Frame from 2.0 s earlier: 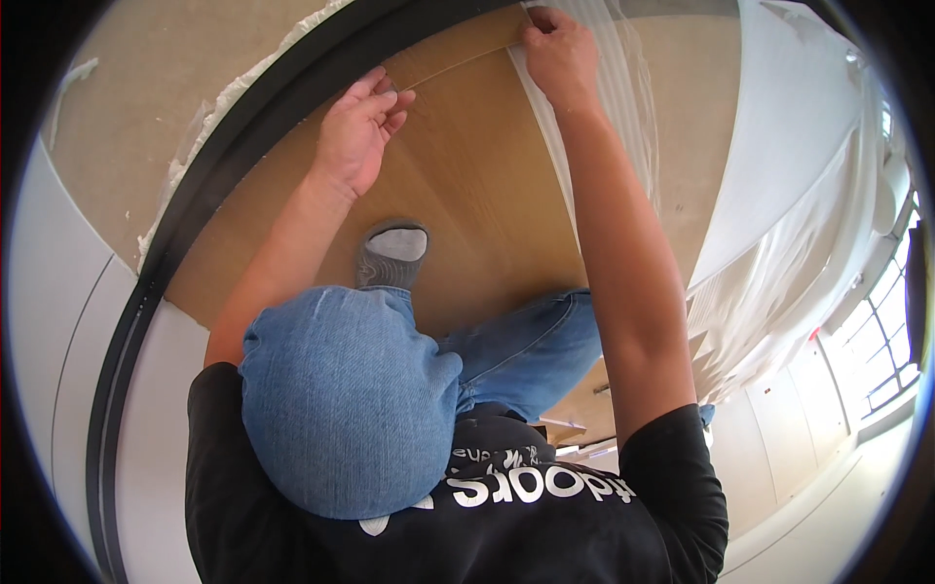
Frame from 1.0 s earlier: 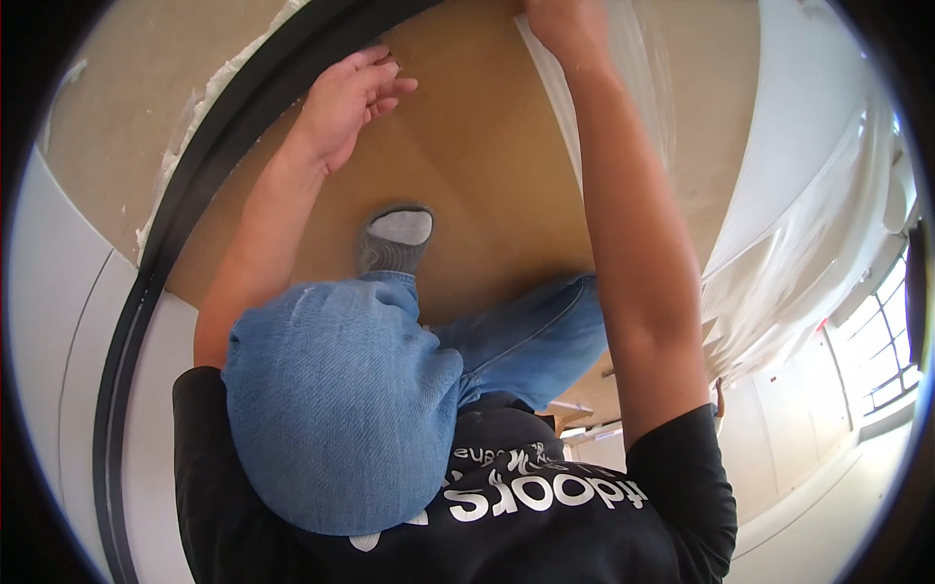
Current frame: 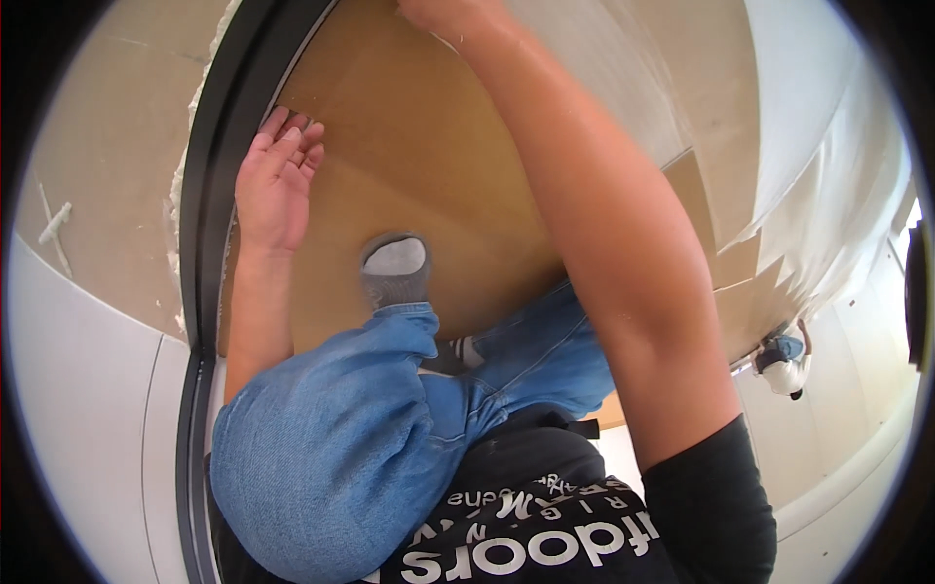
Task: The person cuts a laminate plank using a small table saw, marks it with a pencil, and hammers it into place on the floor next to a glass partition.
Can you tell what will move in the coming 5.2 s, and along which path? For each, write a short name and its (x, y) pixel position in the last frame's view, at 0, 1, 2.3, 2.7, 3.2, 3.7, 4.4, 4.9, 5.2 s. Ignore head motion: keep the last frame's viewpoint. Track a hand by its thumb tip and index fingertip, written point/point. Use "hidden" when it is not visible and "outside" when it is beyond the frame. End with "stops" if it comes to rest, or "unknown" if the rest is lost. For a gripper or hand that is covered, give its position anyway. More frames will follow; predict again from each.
small narrow laminate piece: (339, 55) (323, 63) (316, 65) (320, 65) (338, 60) stops
left hand: (300, 127)/(298, 103) (346, 168)/(330, 114) (348, 167)/(331, 118) (349, 175)/(334, 124) (331, 169)/(315, 119) (300, 182)/(300, 133) (235, 203)/(221, 150) (282, 205)/(263, 151) (300, 252)/(276, 209)
right hand: outside outside outside outside (676, 145)/(678, 133) (574, 315)/(600, 304) (561, 375)/(565, 369) (591, 353)/(593, 351) (672, 342)/(668, 345)

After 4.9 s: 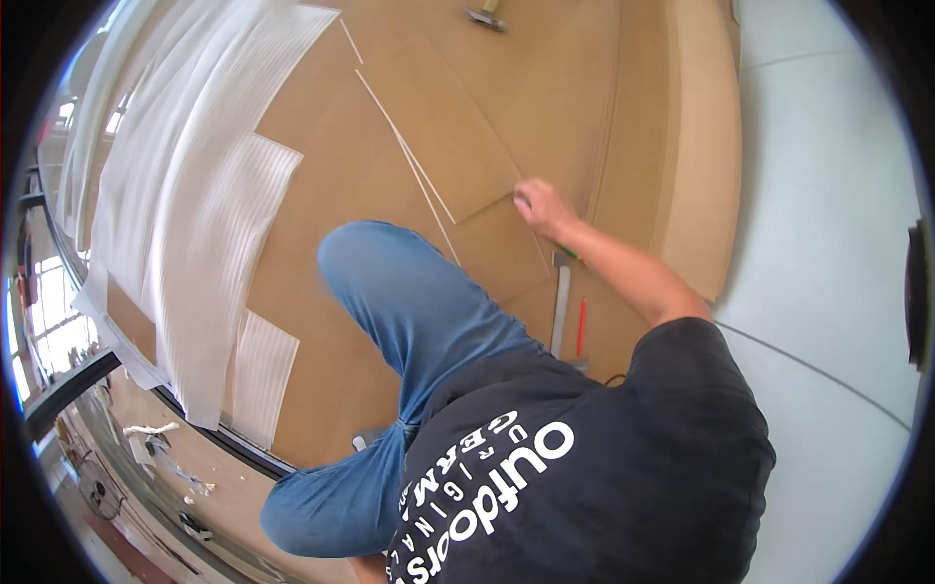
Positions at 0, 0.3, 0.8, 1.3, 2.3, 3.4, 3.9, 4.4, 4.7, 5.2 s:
claw hammer with yellow handle: (491, 7) (491, 7) (509, 37) (544, 57) (281, 374) (251, 438) (253, 439) (255, 452) stops
left hand: (338, 483)/(328, 481) (357, 483)/(351, 482) (395, 492)/(393, 490) (381, 474)/(380, 467) (289, 395)/(286, 393) (284, 389)/(283, 386) (285, 389)/(280, 386) (282, 392)/(277, 386) stops
right hand: (520, 200)/(523, 191) (503, 41)/(517, 39) (503, 40)/(506, 28) (545, 56)/(542, 46) (298, 348)/(298, 327) (254, 412)/(242, 399) (254, 413)/(243, 399) (264, 428)/(255, 424) (275, 432)/(268, 423) (270, 427)/(270, 422)

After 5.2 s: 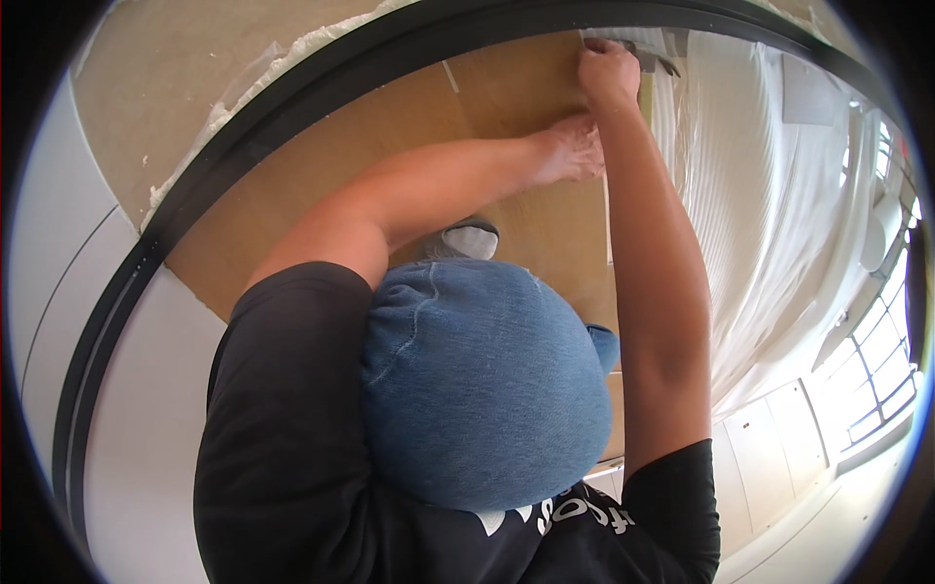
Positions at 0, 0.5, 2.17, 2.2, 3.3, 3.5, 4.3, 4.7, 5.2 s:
claw hammer with yellow handle: (646, 102) (646, 102) (646, 102) (646, 102) (669, 115) (661, 110) (653, 105) stops
left hand: (601, 160)/(619, 145) (531, 157)/(553, 129) (442, 129)/(458, 89) (445, 127)/(461, 87) (602, 151)/(601, 144) (603, 149)/(601, 142) stops
right hand: (590, 52)/(587, 44) (587, 53)/(584, 51) (577, 52)/(584, 52) (581, 53)/(587, 53) (657, 124)/(670, 111) (650, 121)/(666, 105) unknown

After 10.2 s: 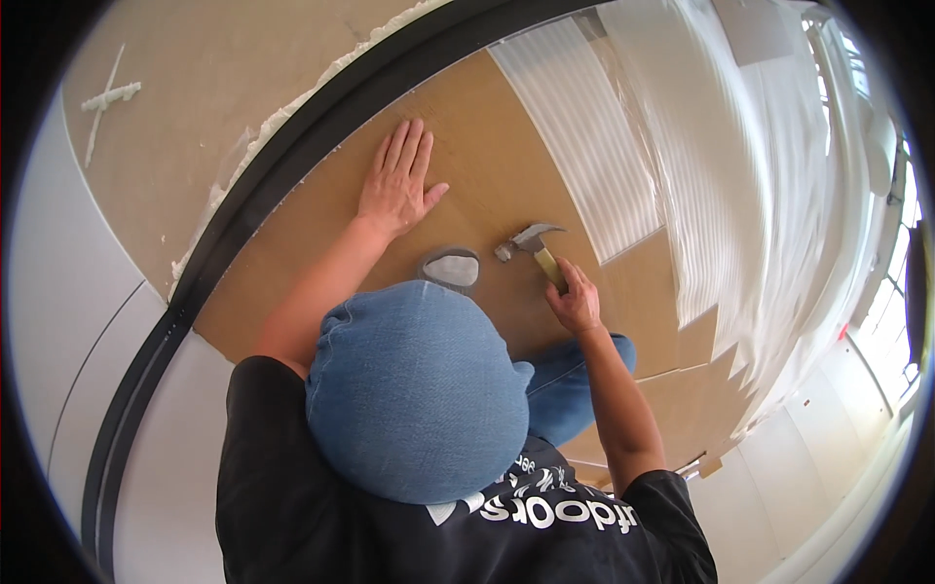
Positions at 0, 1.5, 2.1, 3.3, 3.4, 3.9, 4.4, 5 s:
wide laminate plank: hidden hidden (675, 424) (627, 388) (630, 393) (723, 434) (746, 320) (642, 165)
left hand: (443, 182)/(431, 132) (494, 154)/(504, 114) (425, 165)/(424, 118) (436, 269)/(445, 251) (446, 300)/(457, 278) (662, 299)/(652, 257) (711, 163)/(659, 129) (651, 154)/(616, 123)
right hand: (553, 284)/(559, 260) (512, 156)/(536, 125) (630, 283)/(655, 269) (584, 391)/(577, 392) (589, 399)/(580, 397) (642, 410)/(656, 404) (662, 319)/(662, 299) (629, 268)/(625, 265)

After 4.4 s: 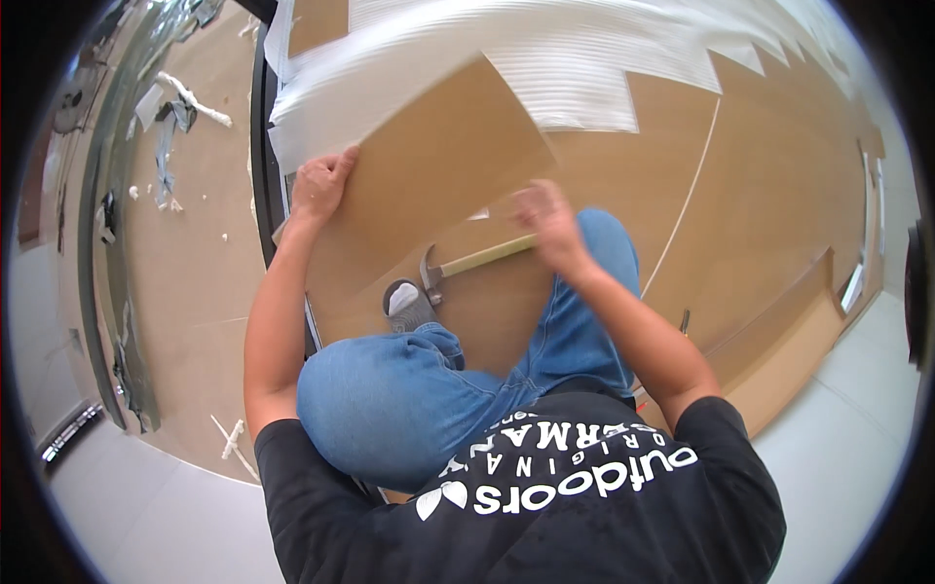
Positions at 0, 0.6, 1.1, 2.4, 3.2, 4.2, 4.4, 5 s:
wide laminate plank: (416, 175) (370, 196) (377, 176) (385, 170) (380, 168) (384, 170) (393, 168) (352, 198)
left hand: (355, 149)/(345, 177) (402, 154)/(382, 172) (385, 161)/(365, 177) (378, 161)/(359, 174) (367, 164)/(359, 166) (355, 153)/(345, 161) (354, 154)/(344, 162) (365, 157)/(356, 161)
right hand: (519, 207)/(515, 192) (522, 192)/(524, 191) (499, 189)/(501, 195) (490, 186)/(493, 193) (485, 180)/(493, 187) (484, 180)/(493, 186) (481, 182)/(491, 187) (491, 176)/(502, 182)

